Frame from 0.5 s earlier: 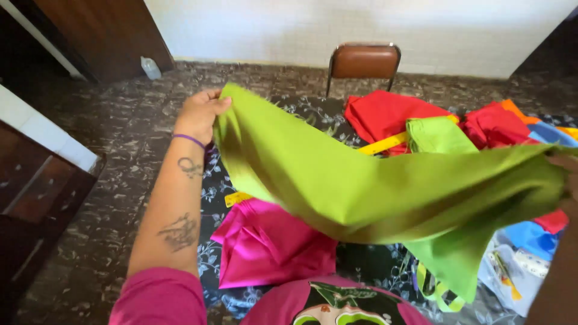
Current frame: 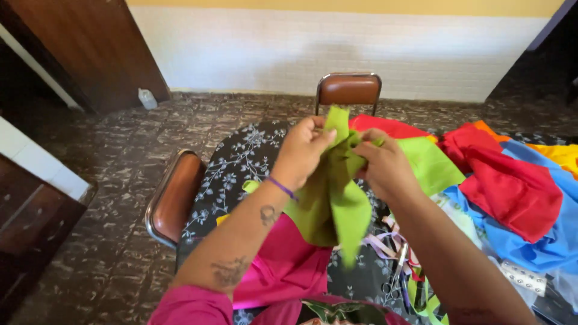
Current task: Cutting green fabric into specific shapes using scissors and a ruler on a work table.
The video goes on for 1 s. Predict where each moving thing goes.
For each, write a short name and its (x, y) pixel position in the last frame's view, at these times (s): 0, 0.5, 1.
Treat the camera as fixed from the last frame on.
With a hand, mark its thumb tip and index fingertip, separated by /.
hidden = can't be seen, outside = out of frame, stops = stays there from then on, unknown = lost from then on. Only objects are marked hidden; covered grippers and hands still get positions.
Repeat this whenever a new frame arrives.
lime green fabric piece: (334, 190) (321, 209) (294, 203)
left hand: (333, 130)/(330, 123) (336, 133)/(331, 123) (285, 124)/(286, 115)
right hand: (357, 146)/(357, 142) (357, 147)/(344, 127) (353, 224)/(350, 194)

